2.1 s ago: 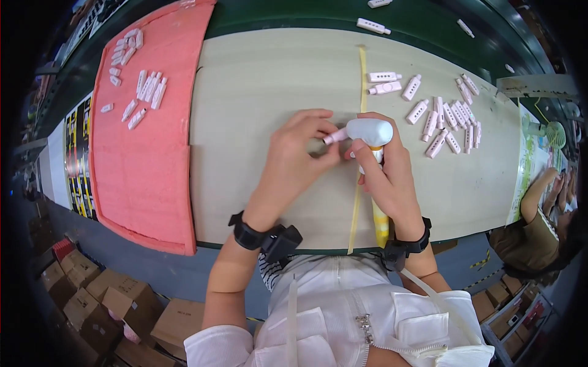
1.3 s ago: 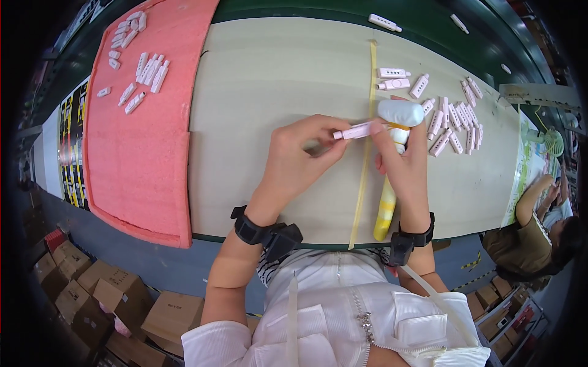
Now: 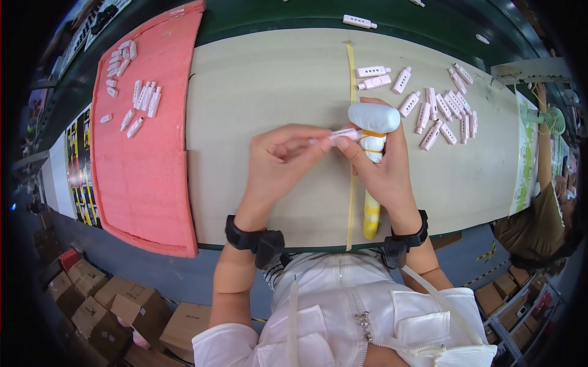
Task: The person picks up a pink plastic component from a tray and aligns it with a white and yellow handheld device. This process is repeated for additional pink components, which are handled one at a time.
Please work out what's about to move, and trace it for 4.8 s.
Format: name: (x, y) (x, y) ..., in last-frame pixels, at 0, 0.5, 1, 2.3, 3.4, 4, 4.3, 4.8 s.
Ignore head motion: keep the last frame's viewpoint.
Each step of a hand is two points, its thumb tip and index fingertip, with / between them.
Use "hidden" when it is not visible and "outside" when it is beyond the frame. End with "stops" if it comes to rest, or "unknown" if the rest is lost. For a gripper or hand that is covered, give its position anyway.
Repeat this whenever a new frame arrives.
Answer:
white padded mallet with yellow handle: (372, 158) (368, 162) (378, 156) (378, 157) (377, 158) (367, 168) (356, 172) (378, 157)
pink plastic component: hidden outside (318, 71) (340, 140) (139, 68) stops
pink plastic component: hidden hidden hidden hidden outside (327, 137) (323, 140) (336, 140)
left hand: (318, 140)/(320, 129) (233, 11)/(233, 3) (312, 79)/(315, 52) (337, 146)/(328, 117) outside (322, 144)/(322, 114) (323, 146)/(324, 116) (335, 145)/(336, 124)
right hand: (339, 141)/(362, 102) (334, 152)/(352, 111) (356, 138)/(365, 106) (351, 135)/(370, 101) (350, 138)/(367, 108) (350, 142)/(349, 119) (336, 146)/(342, 123) (353, 131)/(364, 102)

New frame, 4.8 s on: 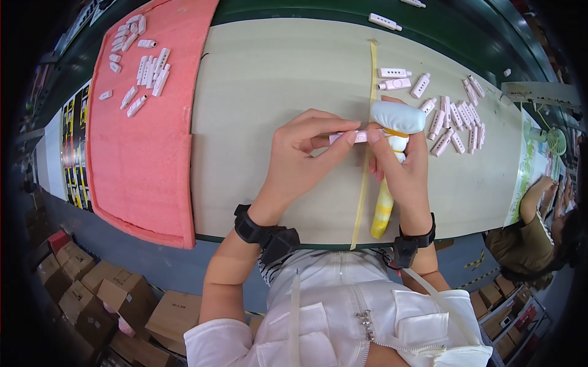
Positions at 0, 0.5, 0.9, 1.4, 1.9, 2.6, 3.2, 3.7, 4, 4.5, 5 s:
white padded mallet with yellow handle: (392, 158) (388, 158) (384, 159) (388, 157) (378, 166) (386, 159) (387, 160) (365, 168) (376, 166) stops
pink plastic component: (385, 22) (385, 22) (385, 22) (382, 25) (339, 130) (348, 137) (346, 134) (325, 128) (237, 107) (128, 97) (128, 97)
pink plastic component: hidden hidden hidden hidden hidden hidden hidden hidden hidden outside (334, 125)
left hand: (352, 142)/(355, 121) (349, 139)/(353, 117) (164, 48)/(177, 32) (371, 25)/(377, 21) (330, 141)/(331, 106) (344, 146)/(344, 122) (339, 143)/(341, 121) (324, 135)/(325, 107) (170, 79)/(157, 69) outside (324, 133)/(322, 98)
right hand: (372, 130)/(383, 102) (363, 134)/(382, 100) (361, 136)/(378, 103) (365, 130)/(381, 101) (363, 140)/(362, 118) (366, 129)/(378, 102) (365, 133)/(380, 103) (348, 139)/(351, 119) (364, 130)/(361, 117) (356, 132)/(350, 119) (363, 135)/(363, 117)

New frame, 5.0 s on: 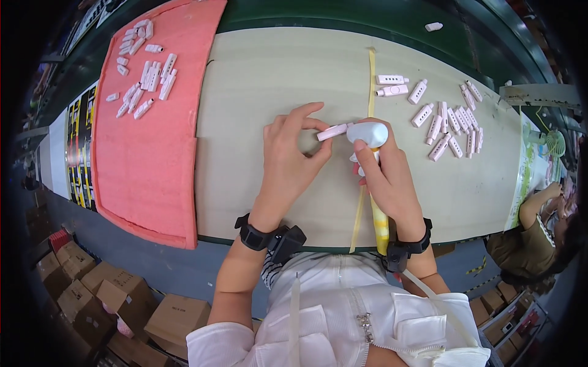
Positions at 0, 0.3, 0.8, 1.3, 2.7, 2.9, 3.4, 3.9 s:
white padded mallet with yellow handle: (373, 172) (363, 171) (382, 162) (379, 164) (382, 168) (378, 167) stops
pink plastic component: (334, 131) (331, 134) (345, 140) (346, 141) (145, 108) stops
pink plastic component: (434, 27) (434, 27) (434, 27) (434, 27) (346, 129) (339, 139) (346, 141) (351, 144)
left hand: (325, 139)/(323, 105) (325, 142)/(324, 109) (342, 148)/(343, 128) (342, 146)/(345, 128) (330, 139)/(329, 127) (330, 148)/(331, 136) (340, 155)/(340, 140) (342, 148)/(345, 133)
right hand: (363, 141)/(362, 124) (346, 142)/(350, 120) (360, 136)/(372, 109) (358, 137)/(375, 108) (373, 140)/(371, 118) (361, 143)/(361, 122) (363, 133)/(372, 114) (354, 138)/(370, 109)

